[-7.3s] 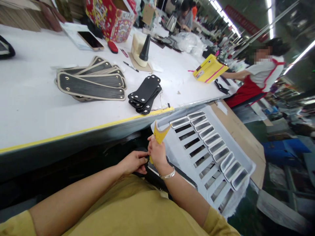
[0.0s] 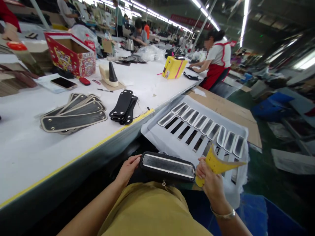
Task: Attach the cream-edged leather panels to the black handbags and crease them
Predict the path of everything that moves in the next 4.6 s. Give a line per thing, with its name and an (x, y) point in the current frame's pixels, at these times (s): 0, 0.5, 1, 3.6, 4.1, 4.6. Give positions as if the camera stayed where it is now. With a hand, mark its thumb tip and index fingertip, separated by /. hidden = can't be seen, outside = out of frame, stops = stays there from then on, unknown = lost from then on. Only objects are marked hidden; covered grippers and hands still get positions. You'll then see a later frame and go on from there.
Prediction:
yellow creasing tool: (212, 165) (212, 176) (208, 177) (34, 165) stops
cream-edged black leather panel: (74, 122) (74, 122) (74, 122) (84, 124) (48, 111) (144, 179)
left hand: (140, 158)/(142, 156) (147, 158)/(146, 155) (144, 158)/(144, 156) (47, 127)/(54, 126) (11, 119)/(11, 111) unknown
right hand: (200, 160)/(200, 160) (209, 175)/(206, 169) (211, 184)/(205, 173) unknown

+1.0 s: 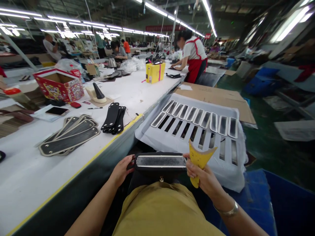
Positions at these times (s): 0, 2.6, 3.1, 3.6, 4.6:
yellow creasing tool: (198, 161) (39, 187) stops
cream-edged black leather panel: (70, 141) (78, 142) (43, 136) (134, 174) (157, 172)
left hand: (133, 158)/(135, 157) (45, 151)/(51, 149) (12, 148)/(13, 143) unknown

